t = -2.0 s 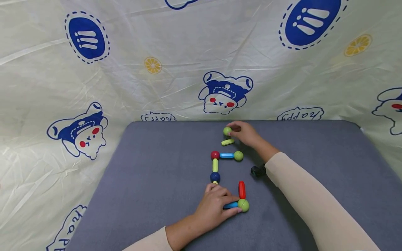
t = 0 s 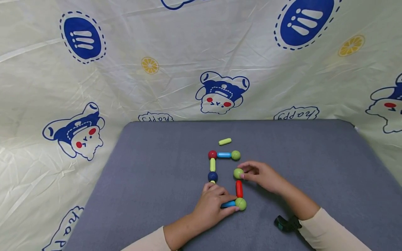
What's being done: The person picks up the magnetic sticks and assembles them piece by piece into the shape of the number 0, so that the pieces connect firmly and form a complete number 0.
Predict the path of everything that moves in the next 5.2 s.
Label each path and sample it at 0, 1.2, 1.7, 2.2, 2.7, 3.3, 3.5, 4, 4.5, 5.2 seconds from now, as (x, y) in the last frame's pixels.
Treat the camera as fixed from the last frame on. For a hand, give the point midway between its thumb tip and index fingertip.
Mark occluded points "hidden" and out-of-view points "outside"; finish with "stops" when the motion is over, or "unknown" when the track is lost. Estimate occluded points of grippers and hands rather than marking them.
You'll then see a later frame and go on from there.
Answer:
right hand: (245, 170) (245, 172) (245, 173) (245, 173) (246, 169) (248, 156) (245, 151) (237, 142) (232, 140) (231, 144)

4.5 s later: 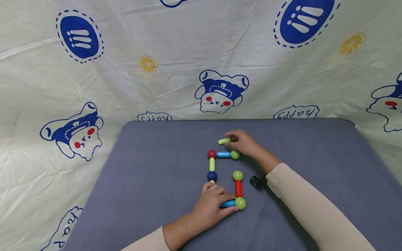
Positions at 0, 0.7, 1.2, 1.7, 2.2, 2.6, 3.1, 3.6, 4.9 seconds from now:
light green magnetic stick: (224, 141) (225, 142) (227, 137) (232, 143) (236, 158) (236, 163) stops
left hand: (244, 203) (244, 203) (244, 203) (244, 203) (244, 203) (244, 202) (244, 202) (244, 202) (236, 190)
right hand: (232, 140) (231, 143) (234, 137) (238, 140) (242, 155) (242, 160) (243, 161) stops

